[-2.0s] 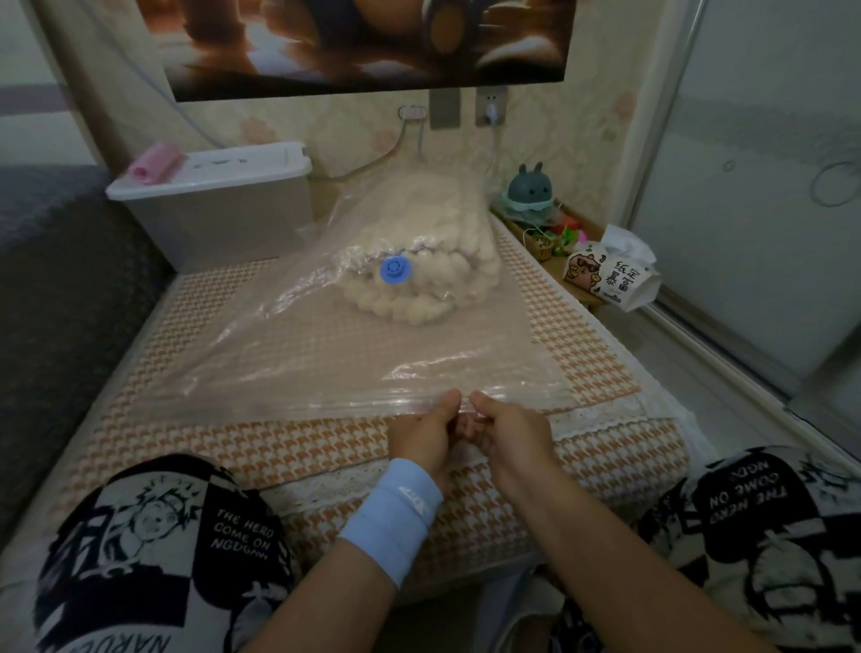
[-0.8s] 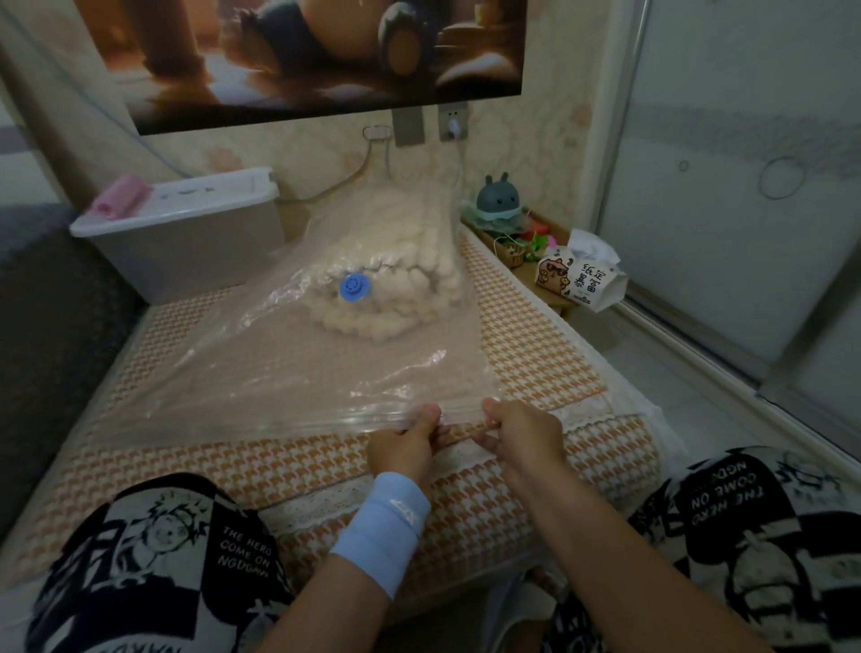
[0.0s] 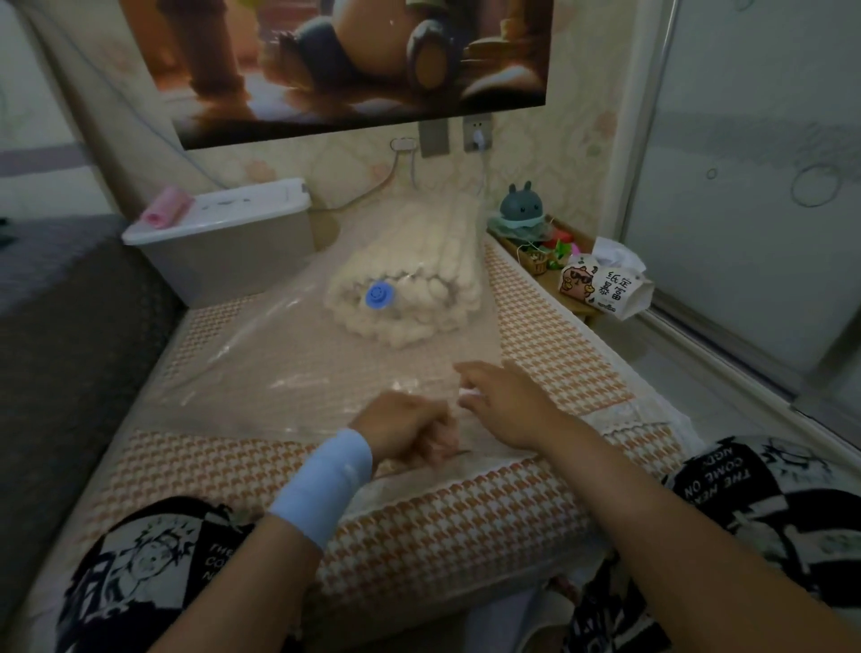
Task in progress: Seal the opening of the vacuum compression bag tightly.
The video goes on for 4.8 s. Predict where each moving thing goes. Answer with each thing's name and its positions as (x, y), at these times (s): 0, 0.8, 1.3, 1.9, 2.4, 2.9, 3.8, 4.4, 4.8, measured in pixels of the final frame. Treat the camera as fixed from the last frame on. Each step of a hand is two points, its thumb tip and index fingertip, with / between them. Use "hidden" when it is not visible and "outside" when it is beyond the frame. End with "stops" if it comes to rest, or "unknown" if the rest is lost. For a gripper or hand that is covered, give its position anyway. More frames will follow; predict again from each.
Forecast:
clear vacuum bag with cream blanket inside: (363, 330) (377, 338) (395, 328) (405, 320) (398, 333) (398, 333) (410, 320) (432, 323) (442, 327)
small white sealing clip: (468, 392) (446, 278) (447, 261) (522, 278) (398, 279) (274, 281) (234, 344) stops
left hand: (448, 403)/(455, 431) (405, 333)/(381, 332) (409, 299)/(374, 260) (495, 306)/(483, 260) (460, 264)/(459, 242) (275, 285)/(271, 273) (364, 281)/(349, 249) (330, 278)/(318, 275) (325, 311)/(298, 279)
right hand: (458, 392)/(461, 394) (442, 275)/(444, 273) (439, 263)/(440, 271) (513, 281)/(512, 290) (449, 250)/(453, 256) (293, 278)/(290, 272) (364, 263)/(370, 235) (347, 261)/(345, 237) (336, 287)/(343, 256)

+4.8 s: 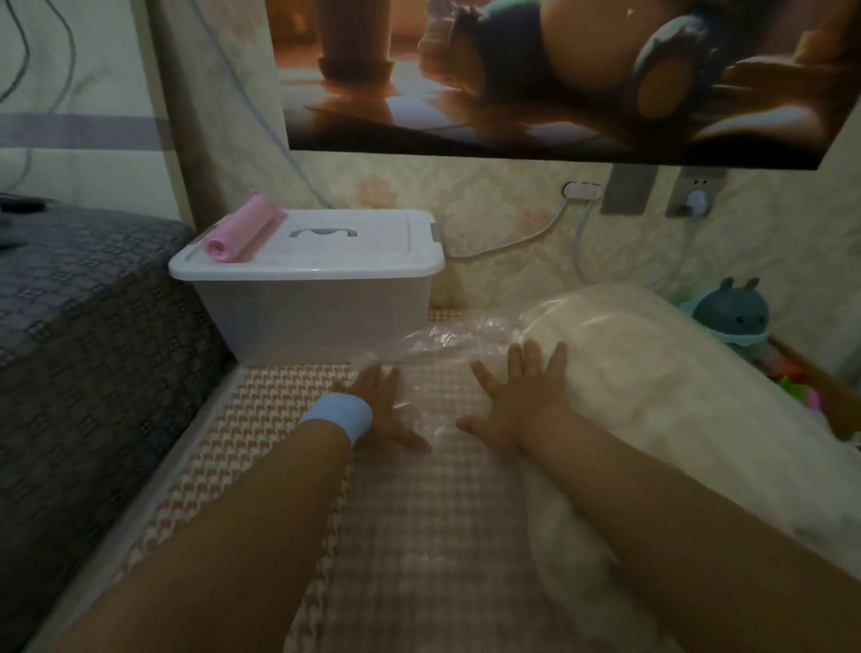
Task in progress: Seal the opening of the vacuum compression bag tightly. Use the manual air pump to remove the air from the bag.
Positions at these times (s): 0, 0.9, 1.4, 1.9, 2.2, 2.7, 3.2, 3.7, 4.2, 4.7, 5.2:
clear vacuum bag with cream blanket inside: (579, 471) (575, 453) (575, 453) (575, 453) (575, 453) (573, 532) outside outside (654, 639) (641, 625) (626, 611)
pink manual air pump: (243, 228) (246, 217) (282, 205) (449, 505) (470, 553) (418, 509) stops
blue valve cap: (666, 588) (666, 588) (666, 588) (666, 588) (666, 588) (666, 588) (666, 588) outside outside (732, 647) outside
left hand: (426, 440)/(394, 365) (244, 245)/(227, 212) (268, 250)/(256, 210) (470, 592)/(437, 526) (472, 582)/(451, 525) (413, 638)/(366, 486) (687, 645)/(662, 501) outside/(696, 504) outside/(687, 499) outside/(690, 503) outside/(684, 500)
right hand: (457, 415)/(473, 355) (262, 296)/(261, 235) (273, 274)/(280, 189) (450, 572)/(433, 485) (546, 569)/(503, 494) (498, 576)/(514, 475) (712, 640)/(692, 511) (727, 652)/(757, 614) (730, 649)/(772, 614) (726, 643)/(719, 608) outside

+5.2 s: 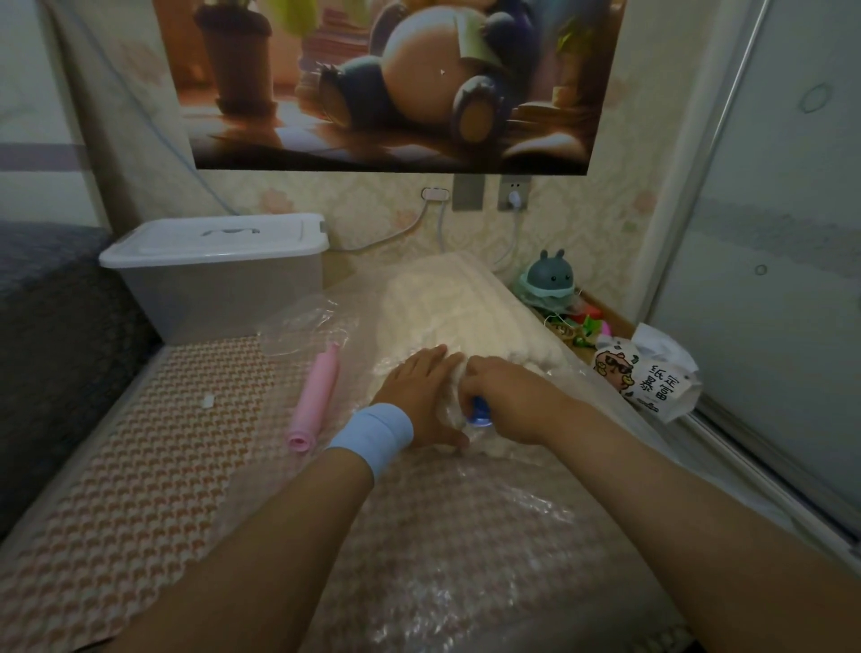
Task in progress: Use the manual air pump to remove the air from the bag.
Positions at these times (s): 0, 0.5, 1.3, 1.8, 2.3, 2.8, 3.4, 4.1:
pink manual air pump: (315, 397) (315, 397) (315, 397) (307, 393) (336, 322) (502, 306) (540, 335) (566, 341)
blue valve cap: (479, 409) (409, 368) (196, 456) stops
left hand: (468, 440)/(457, 349) (403, 356)/(403, 359) (186, 447)/(190, 457) (292, 419)/(297, 408) (321, 391)/(314, 347) (447, 390)/(451, 362) (470, 423)/(473, 399) (468, 391)/(463, 378)
right hand: (486, 412)/(467, 410) (408, 376)/(406, 359) (189, 463)/(203, 453) (303, 412)/(330, 384) (306, 376)/(329, 370) (459, 368)/(481, 337) (493, 380)/(509, 363) (503, 378)/(509, 362)

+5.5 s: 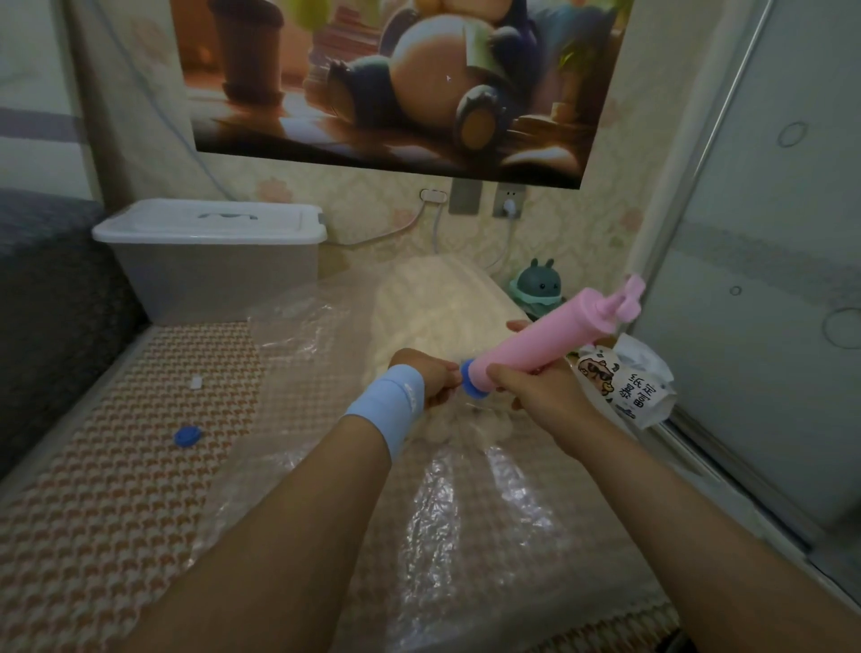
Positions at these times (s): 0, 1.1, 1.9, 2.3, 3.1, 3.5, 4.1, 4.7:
clear vacuum bag with cream blanket inside: (437, 431) (436, 427) (436, 419) (433, 416) (433, 414) (437, 416) (453, 425) (453, 425)
pink manual air pump: (549, 338) (545, 317) (544, 316) (529, 311) (521, 303) (514, 322) (474, 354) (510, 348)
left hand: (462, 379)/(461, 375) (465, 363)/(451, 372) (465, 362)/(451, 368) (465, 366)/(451, 372) (462, 366)/(449, 370) (466, 411)/(443, 357) (500, 381)/(494, 307) (527, 353)/(516, 316)
right hand: (491, 372)/(506, 336) (508, 334)/(528, 315) (513, 326)/(532, 305) (489, 342)/(523, 303) (481, 345)/(509, 304) (485, 366)/(498, 332) (457, 397)/(464, 363) (522, 343)/(529, 273)

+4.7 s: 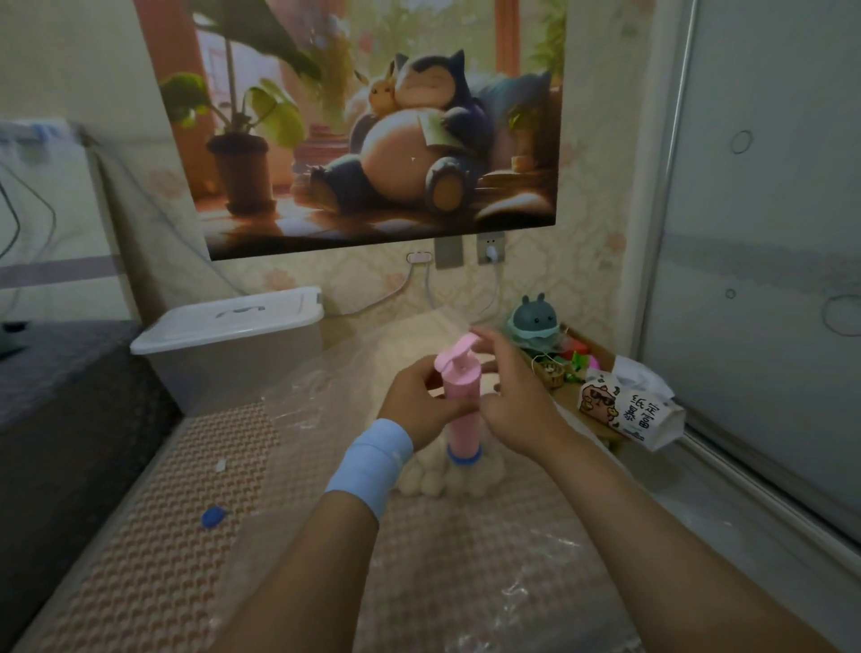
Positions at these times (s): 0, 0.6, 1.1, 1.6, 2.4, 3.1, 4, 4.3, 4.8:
pink manual air pump: (463, 401) (462, 417) (467, 422) (477, 418) (469, 418) (469, 421) (465, 423) (452, 409) (445, 409)
left hand: (479, 403)/(466, 371) (488, 425)/(481, 387) (494, 437)/(487, 394) (507, 434)/(498, 393) (494, 427)/(487, 396) (492, 432)/(488, 399) (489, 435)/(486, 401) (453, 417)/(462, 390) (444, 373)/(449, 340)
right hand: (470, 395)/(470, 333) (466, 315)/(446, 297) (488, 307)/(467, 277) (532, 297)/(507, 256) (481, 356)/(456, 336) (487, 327)/(462, 292) (484, 314)/(457, 285) (439, 403)/(434, 329) (423, 394)/(426, 372)

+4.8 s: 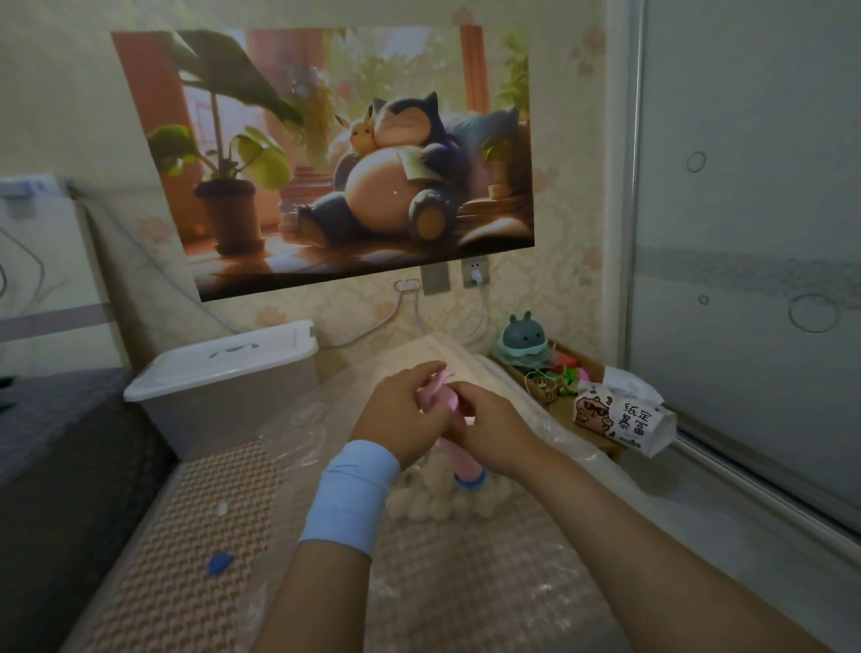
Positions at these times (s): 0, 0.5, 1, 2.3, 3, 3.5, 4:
left hand: (447, 395)/(448, 364) (406, 334)/(408, 320) (405, 355)/(411, 347) (393, 315)/(397, 304) (398, 336)/(405, 319) (393, 326)/(401, 305) (394, 312)/(403, 291)
right hand: (428, 418)/(429, 396) (425, 438)/(430, 401) (422, 443)/(424, 406) (428, 444)/(432, 408) stops

